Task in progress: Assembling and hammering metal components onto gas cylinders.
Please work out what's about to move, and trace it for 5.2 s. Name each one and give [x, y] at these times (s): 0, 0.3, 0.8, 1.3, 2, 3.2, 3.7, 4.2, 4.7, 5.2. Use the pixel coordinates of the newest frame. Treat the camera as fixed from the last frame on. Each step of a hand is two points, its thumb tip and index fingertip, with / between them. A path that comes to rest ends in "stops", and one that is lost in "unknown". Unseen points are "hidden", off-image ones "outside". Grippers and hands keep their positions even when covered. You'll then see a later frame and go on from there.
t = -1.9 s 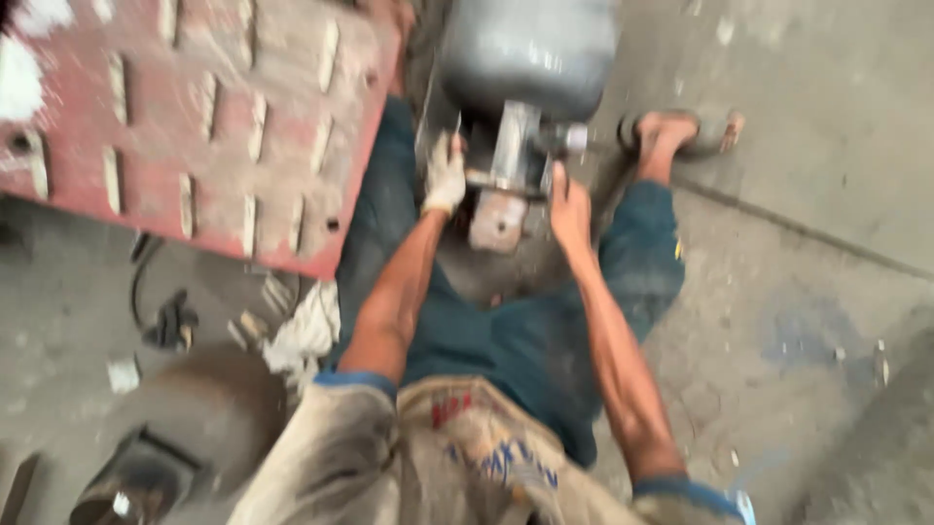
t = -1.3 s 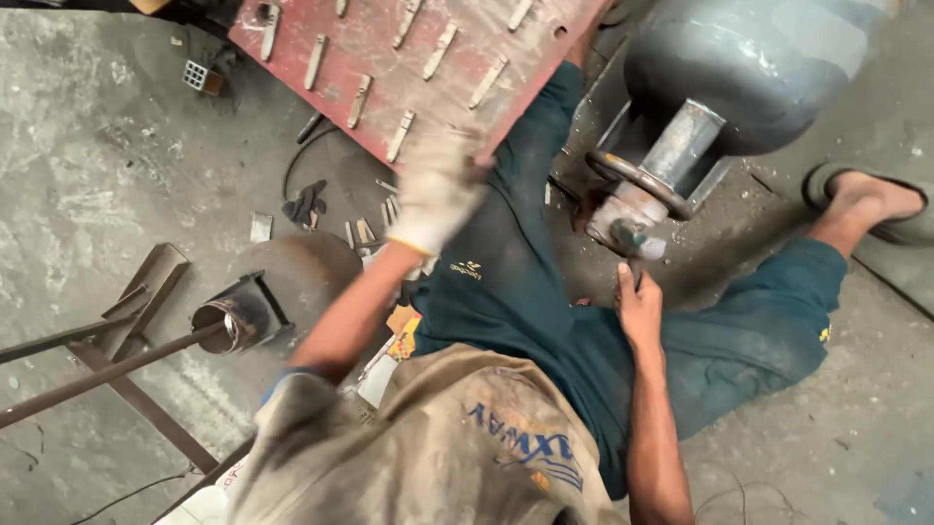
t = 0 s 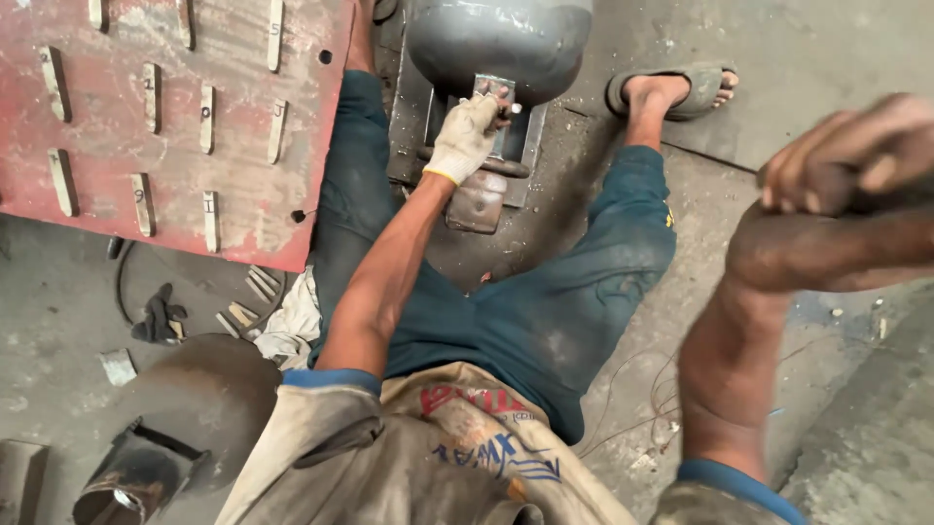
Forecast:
blue-headed hammer: hidden [538, 151] [503, 205] [507, 217] [552, 182] [489, 220] [493, 239] [485, 258] [499, 250] [505, 232]
grey gas cylinder marked 206: [499, 36] [499, 36] [499, 36] [499, 36] [499, 36] [499, 36] [499, 36] [518, 33] outside outside
steel stamping punch Z: [506, 106] [502, 118] [320, 187] [264, 251] stops
steel stamping punch H: [210, 222] [210, 222] [210, 222] [210, 222] [528, 105] [169, 230] [200, 241] [184, 241] stops
left hand: [496, 110]/[507, 98] [491, 127]/[505, 102] [336, 195]/[319, 178] [231, 231]/[208, 210] [513, 116]/[527, 98] [189, 246]/[163, 234] [207, 254]/[170, 244] [386, 85]/[405, 93] [419, 118]/[452, 155] [415, 116]/[434, 126]
right hand: [861, 170]/[802, 130] [533, 172]/[535, 178] [503, 235]/[506, 242] [505, 241]/[506, 251] [555, 221]/[552, 244] [487, 247]/[493, 243] [491, 269]/[490, 274] [489, 281]/[487, 285] [506, 278]/[502, 295] [509, 262]/[503, 279]

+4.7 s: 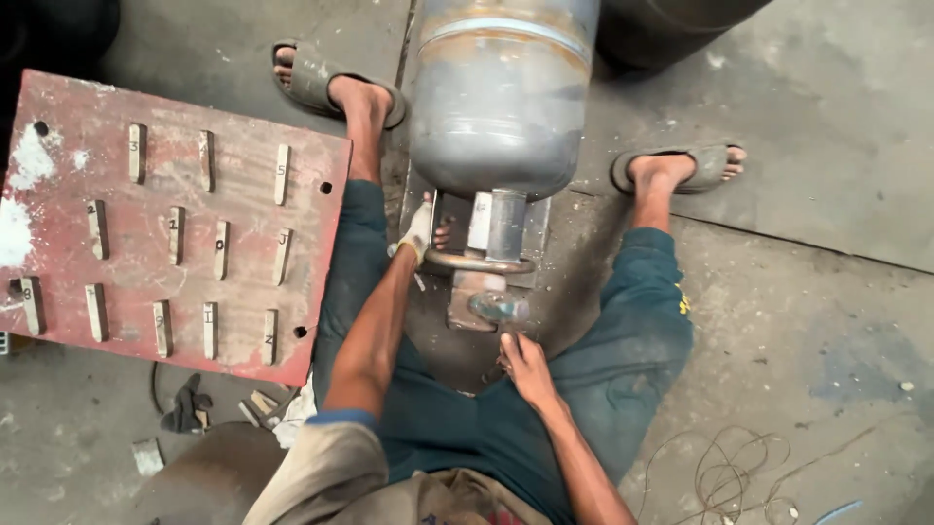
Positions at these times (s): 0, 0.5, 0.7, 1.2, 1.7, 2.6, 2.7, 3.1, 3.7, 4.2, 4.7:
blue-headed hammer: [498, 309] [501, 291] [512, 294] [535, 193] [513, 184] [495, 281] [494, 284] [499, 279] [682, 176] [497, 256] [500, 271]
grey gas cylinder marked 206: [501, 76] [508, 76] [494, 82] [501, 95] [496, 95] [474, 116] stops
steel stamping punch 5: [282, 175] [282, 175] [282, 175] [282, 175] [282, 175] [321, 121] [372, 137] [492, 174] [485, 177] [467, 183] [297, 115]
left hand: [427, 189]/[458, 221] [417, 190]/[436, 197] [427, 196]/[434, 209] [443, 193]/[434, 182] [441, 197]/[429, 184] [327, 137]/[303, 123] [376, 156]/[370, 137] [491, 180]/[493, 164] [477, 185]/[493, 166] [475, 182]/[480, 164] [306, 135]/[295, 119]
right hand: [504, 337]/[503, 353] [506, 320]/[502, 337] [519, 323]/[514, 337] [535, 222]/[535, 234] [509, 215]/[522, 235] [498, 312]/[497, 324] [495, 312]/[497, 328] [501, 307]/[501, 327] [638, 254]/[618, 251] [497, 284]/[503, 281] [499, 298]/[507, 308]

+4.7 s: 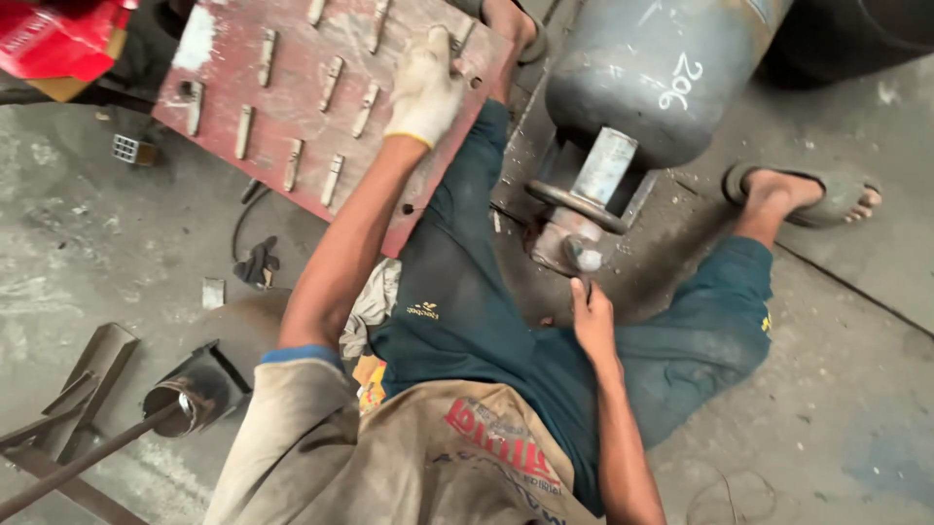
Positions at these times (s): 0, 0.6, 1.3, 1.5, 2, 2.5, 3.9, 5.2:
blue-headed hammer: [582, 255] [577, 257] [637, 237] outside [602, 234] [597, 266] [712, 214] [607, 258]
steel stamping punch 5: [463, 39] [434, 48] stops
steel stamping punch 4: [378, 25] outside [618, 167] [616, 159] [589, 151] [389, 19] [377, 20] [377, 20]
steel stamping punch 3: [317, 10] [317, 10] [317, 10] [317, 10] [317, 10] [317, 10] [624, 169] hidden
left hand: [453, 64]/[450, 44] [391, 15]/[386, 1] [592, 175]/[615, 160] [592, 170]/[610, 156] [584, 153]/[594, 138] [384, 45]/[376, 23] [596, 175]/[615, 164] [312, 8]/[306, 17]
right hand: [575, 281]/[577, 293] [570, 282]/[567, 285] [625, 269]/[619, 279] [839, 313]/[810, 287] [597, 263]/[597, 266] [590, 294]/[586, 313] [685, 258]/[677, 286] [598, 286]/[592, 308]

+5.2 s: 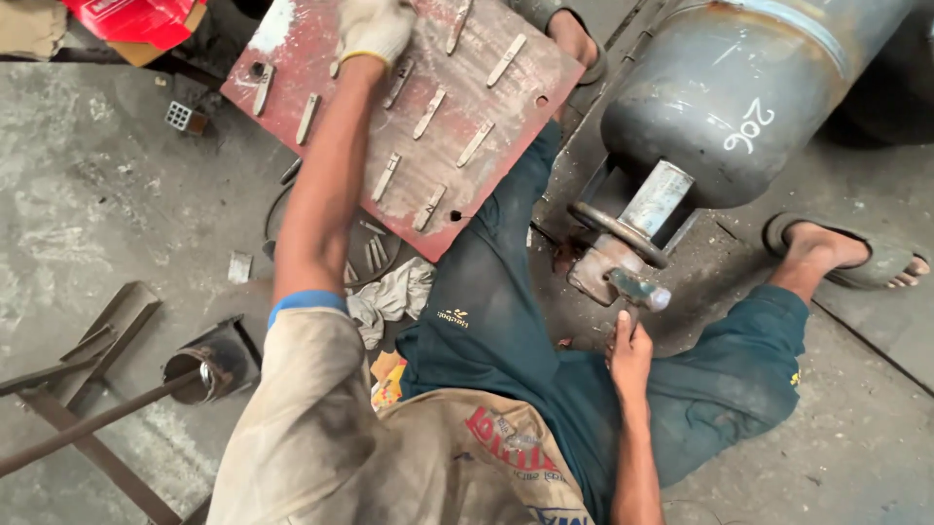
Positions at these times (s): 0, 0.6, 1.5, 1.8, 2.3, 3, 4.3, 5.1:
blue-headed hammer: [638, 289] [621, 285] outside [672, 231] [642, 278] [620, 276] [644, 254] [618, 259]
steel stamping punch 2: hidden outside [669, 199] [667, 173] [543, 114] [356, 26] stops
steel stamping punch 0: [429, 114] [429, 114] [429, 114] [429, 114] [429, 114] [433, 108] [633, 172] [447, 78]
steel stamping punch 9: [351, 150] [351, 150] [351, 150] [351, 150] [351, 150] [351, 150] [351, 150] [350, 117]
left hand: [397, 4]/[389, 11] [421, 36]/[418, 16] [641, 205]/[670, 195] [643, 197]/[654, 180] [401, 45]/[400, 31] [428, 116]/[432, 94] [616, 174]/[634, 153] [363, 120]/[340, 91]
right hand: [623, 315]/[614, 335] [612, 311]/[603, 329] [858, 318]/[834, 295] [646, 278]/[650, 280] [623, 305]/[614, 321] [604, 300]/[596, 314] [633, 280]/[634, 281] [608, 286]/[605, 302]

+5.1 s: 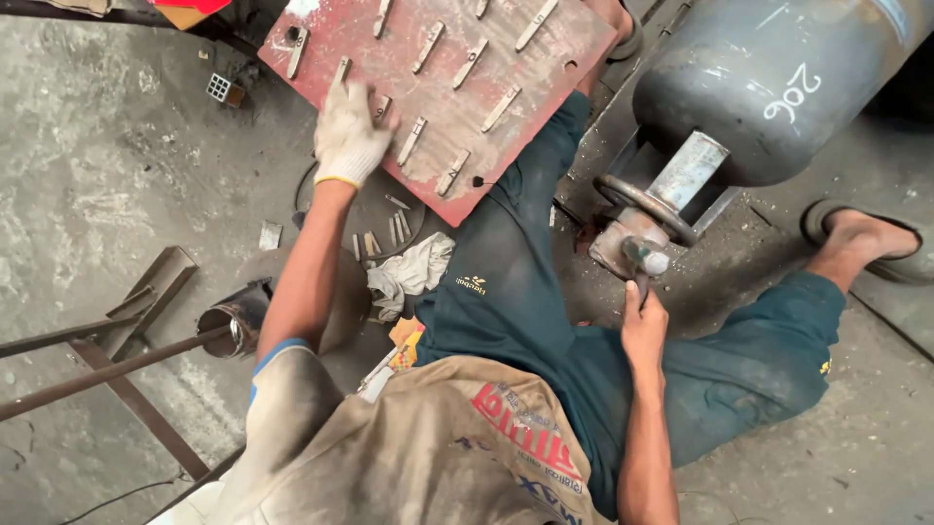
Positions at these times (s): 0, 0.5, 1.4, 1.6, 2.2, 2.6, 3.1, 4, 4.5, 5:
blue-headed hammer: [644, 257] [642, 267] outside [807, 209] [669, 265] [651, 259] [641, 257] [751, 218] [627, 247] [572, 260]
grey gas cylinder marked 206: [766, 73] [766, 73] [766, 73] [766, 73] [766, 73] [766, 73] [766, 73] [766, 73] [766, 73] [764, 118]
steel stamping punch 9: [379, 111] [588, 147] [706, 191] [714, 189] [495, 105] [400, 115] [483, 115] stops
steel stamping punch J: [501, 108] [501, 108] [501, 108] [501, 108] [501, 108] [501, 108] [629, 122] [697, 189] [528, 122] [466, 129]
left hand: [392, 115]/[372, 86] [570, 151]/[582, 138] [676, 196]/[697, 190] [685, 194]/[705, 190] [479, 125]/[475, 102] [403, 122]/[388, 86] [618, 148]/[620, 134] [668, 202]/[698, 187] [518, 155]/[526, 117] [619, 169]/[617, 166]
right hand: [632, 284]/[628, 301] [626, 293]/[630, 306] outside/[900, 323] [743, 236]/[742, 250] [645, 288]/[646, 299] [635, 288]/[634, 299] [626, 285]/[625, 295] [715, 245]/[710, 255] [629, 280]/[648, 279] [664, 256]/[680, 241]

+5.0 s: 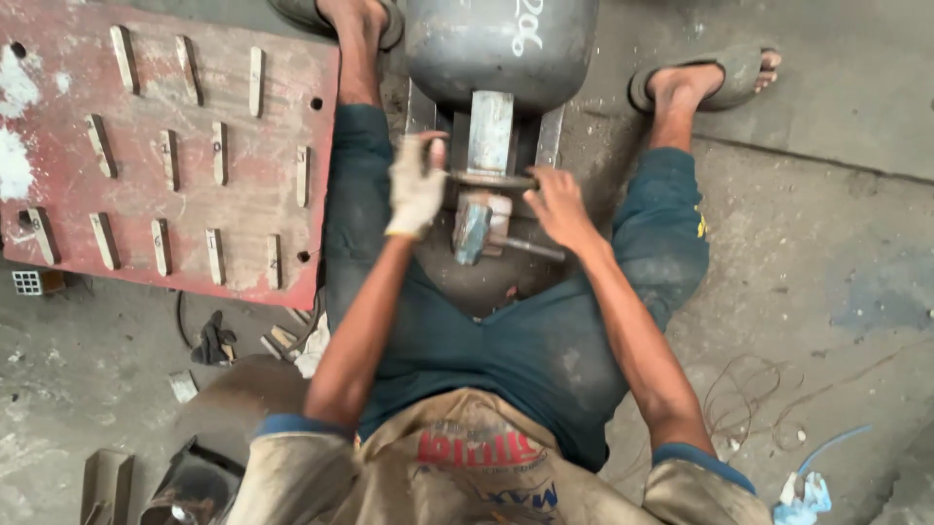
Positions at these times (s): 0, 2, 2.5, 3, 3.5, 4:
grey gas cylinder marked 206: [501, 44] outside outside outside outside hidden
left hand: [439, 142]/[438, 138] [405, 88]/[416, 87] [405, 19]/[409, 12] outside outside [431, 89]/[432, 91]

